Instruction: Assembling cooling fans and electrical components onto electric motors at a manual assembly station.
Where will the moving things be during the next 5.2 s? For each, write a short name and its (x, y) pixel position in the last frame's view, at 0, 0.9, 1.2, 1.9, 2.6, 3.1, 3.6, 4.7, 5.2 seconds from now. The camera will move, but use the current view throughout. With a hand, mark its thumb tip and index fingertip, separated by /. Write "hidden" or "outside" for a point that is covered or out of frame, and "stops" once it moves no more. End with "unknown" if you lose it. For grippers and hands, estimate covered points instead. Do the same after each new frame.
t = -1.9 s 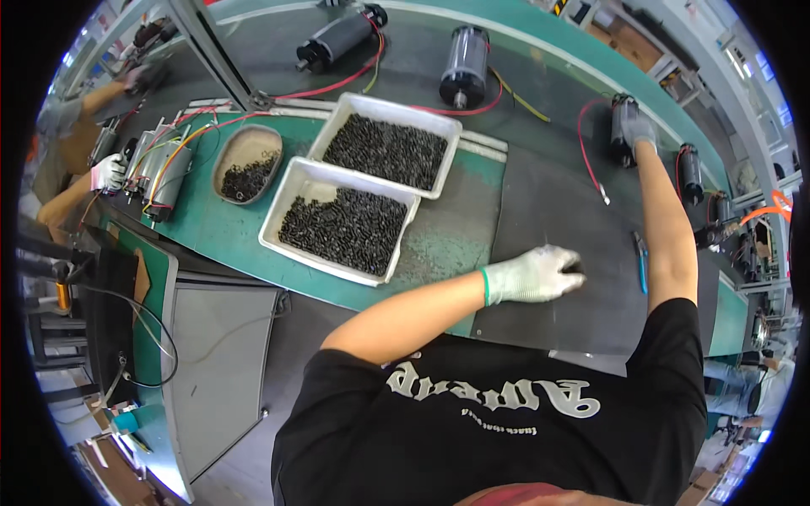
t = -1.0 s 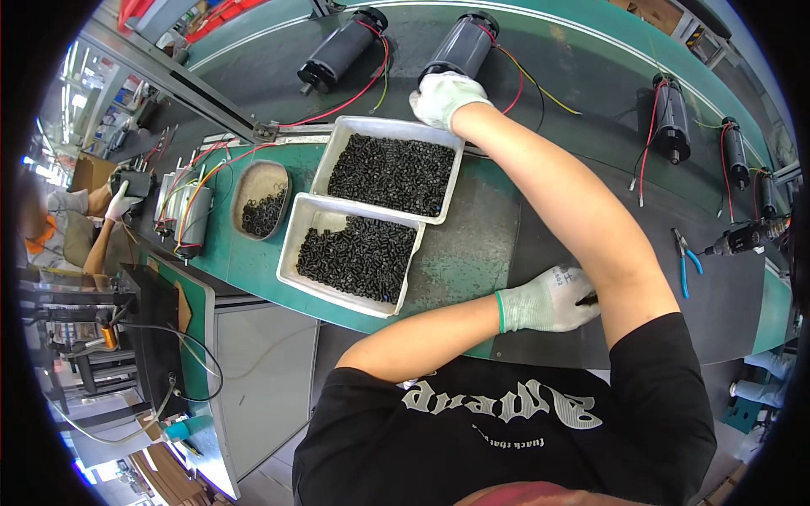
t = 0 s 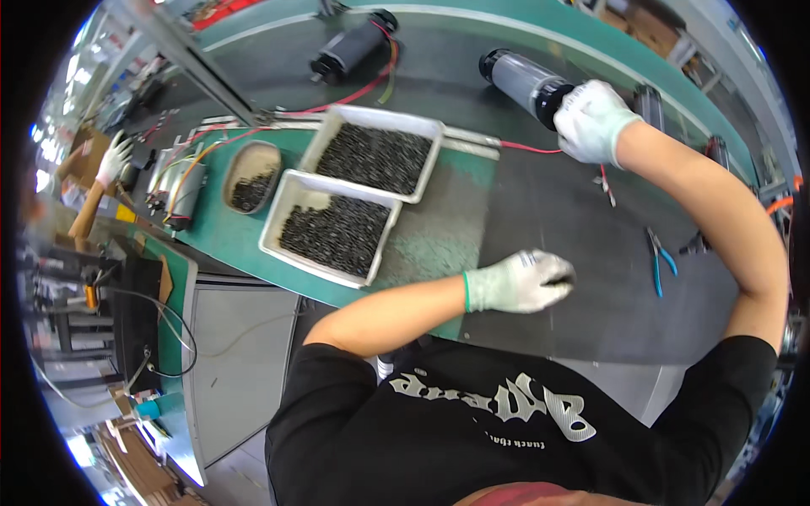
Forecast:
grey cylindrical motor with wires: (529, 86) (561, 185) (558, 184) (550, 204) (550, 204) (550, 204) (550, 204) (549, 217) (554, 220)
pneumatic screwdriver: (718, 239) (718, 239) (718, 239) (718, 239) hidden hidden (649, 292) (631, 259) (617, 259)
left hand: (567, 292)/(567, 278) (368, 136)/(360, 126) (378, 132)/(374, 118) (357, 135)/(352, 120) (429, 163)/(430, 150) (571, 256)/(582, 268) (579, 284)/(577, 300) (542, 268)/(549, 267) (549, 275)/(552, 276)
right hand: (574, 133)/(588, 130) (531, 254)/(537, 262) (533, 252)/(524, 267) (745, 273)/(741, 255) unknown

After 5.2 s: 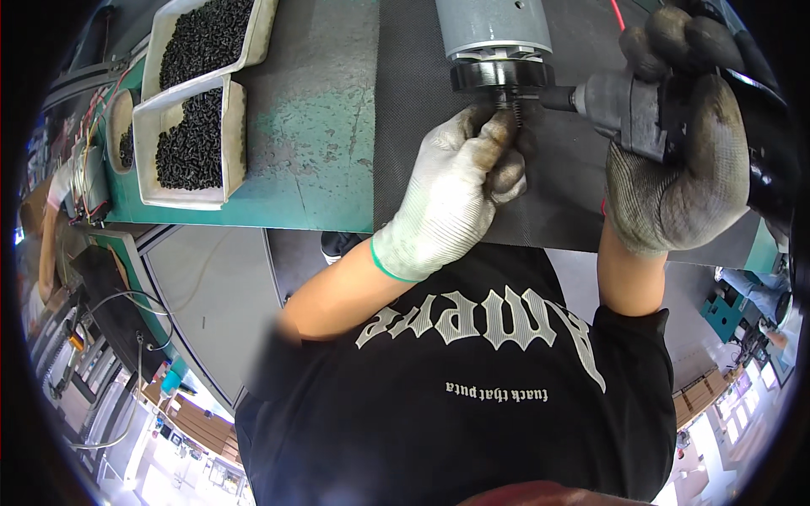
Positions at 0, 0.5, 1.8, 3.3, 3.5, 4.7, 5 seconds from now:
grey cylindrical motor with wires: (495, 28) outside (517, 29) (517, 29) (517, 29) (534, 17) (541, 7)
pneumatic screwdriver: (639, 114) (713, 132) (697, 182) (695, 202) (672, 181) (792, 199) hidden
left hand: (503, 125)/(510, 126) (518, 130)/(488, 109) (163, 140)/(164, 131) (539, 152)/(536, 172) (495, 141)/(507, 167) (532, 128)/(502, 113) (458, 145)/(426, 116)

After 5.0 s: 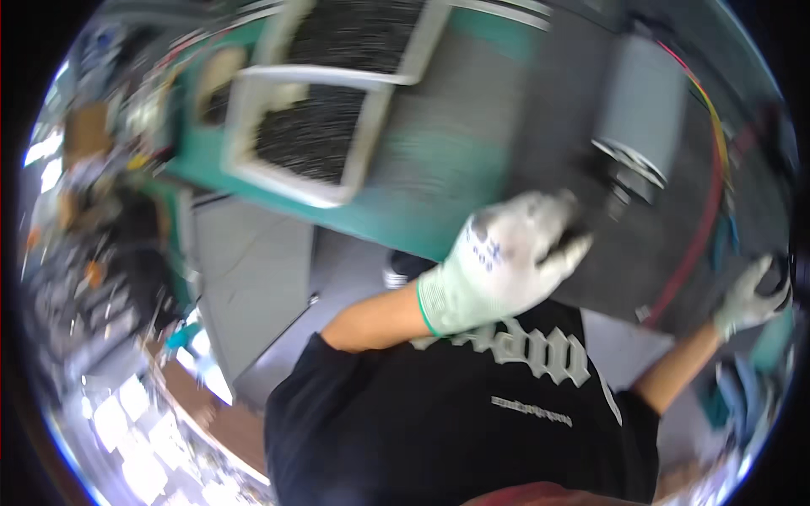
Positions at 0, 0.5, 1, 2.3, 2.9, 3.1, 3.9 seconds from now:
grey cylindrical motor with wires: (643, 108) (643, 108) (643, 108) (630, 100) (687, 221) (676, 223) (672, 162)
blue-handled circlip pliers: (726, 228) (726, 228) (726, 228) (718, 86) (773, 312) (783, 312) (739, 200)
left hand: (573, 223)/(555, 192) (228, 76)/(219, 71) (237, 66)/(232, 58) (661, 23)/outside unknown
right hand: (769, 254)/(780, 255) (721, 224)/(735, 209) (727, 238)/(741, 228) (718, 98)/(711, 99) (755, 328)/(782, 243) unknown

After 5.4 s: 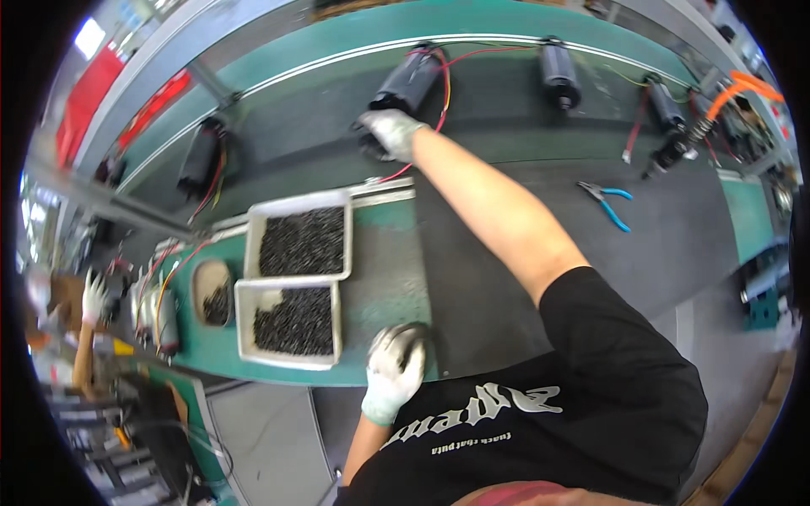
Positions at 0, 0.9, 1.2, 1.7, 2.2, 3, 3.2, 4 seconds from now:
grey cylindrical motor with wires: (406, 89) (508, 167) (503, 168) (505, 211) (505, 211) (505, 211) (505, 211) (514, 232)
pneumatic screwdriver: (672, 152) (672, 152) (672, 152) (672, 152) (672, 152) (658, 231) (648, 245) (604, 273)
left hand: (416, 341)/(418, 331) (507, 270)/(480, 220) (590, 341)/(571, 324) (266, 239)/(254, 232) (263, 228)/(259, 215) (511, 257)/(536, 243) (526, 268)/(549, 254) (518, 289)/(521, 289)
right hand: (356, 119)/(353, 130) (552, 236)/(573, 248) (549, 228)/(570, 242) (523, 319)/(509, 314) (687, 159)/(700, 148) (714, 208)/(715, 173) (709, 215)/(713, 188) (656, 268)/(648, 224)

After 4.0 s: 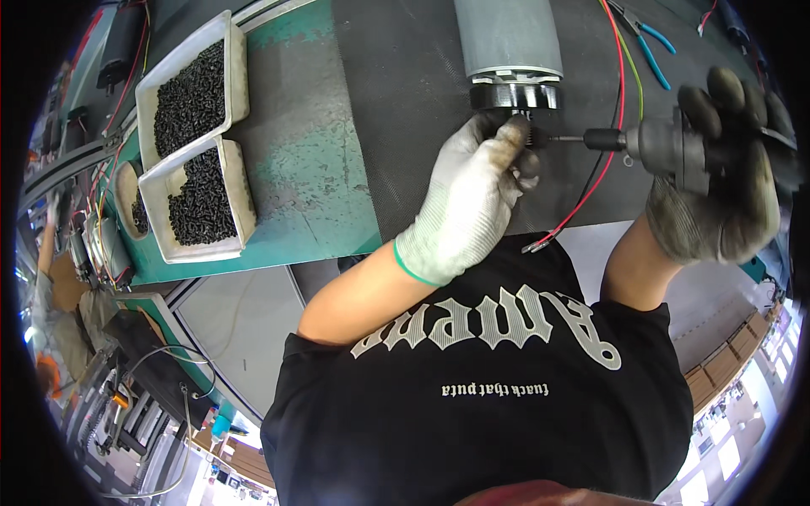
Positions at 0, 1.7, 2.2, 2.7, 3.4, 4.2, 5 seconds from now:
grey cylindrical motor with wires: (509, 38) (560, 42) (560, 42) (560, 42) (560, 42) (569, 55) (578, 41)
pneumatic screwdriver: (671, 149) hidden (697, 152) (734, 229) (683, 189) (653, 141) (761, 152)
left hand: (510, 126)/(515, 127) (314, 169)/(291, 160) (172, 193)/(157, 185) (528, 171)/(564, 164) (549, 157)/(557, 196) (569, 138)/(579, 153) (563, 137)/(588, 159)

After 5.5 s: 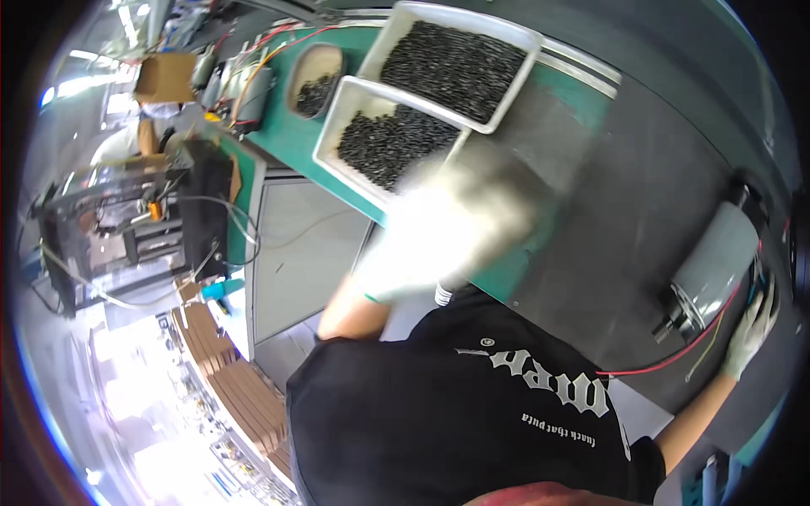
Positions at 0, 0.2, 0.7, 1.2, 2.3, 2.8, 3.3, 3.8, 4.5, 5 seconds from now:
blue-handled circlip pliers: (758, 276) (758, 276) (758, 276) (758, 276) (727, 320) (728, 320) (730, 313) (732, 307) (732, 307) (754, 280)
left hand: (490, 210)/(500, 193) (298, 83)/(292, 81) (322, 70)/(314, 61) (326, 62)/(314, 61) (717, 283)/(723, 265) (710, 290)/(721, 270) (712, 281)/(718, 267) (714, 276)/(720, 263) (717, 272)/(720, 260) (660, 311)/(661, 315)
right hand: (761, 291)/(772, 273) (753, 280)/(769, 259) (753, 281)/(769, 263) (756, 283)/(769, 265) (725, 350)/(767, 320) (726, 352)/(767, 312) (730, 351)/(767, 309) (731, 346)/(765, 306) (735, 342)/(762, 303) (758, 290)/(762, 266)

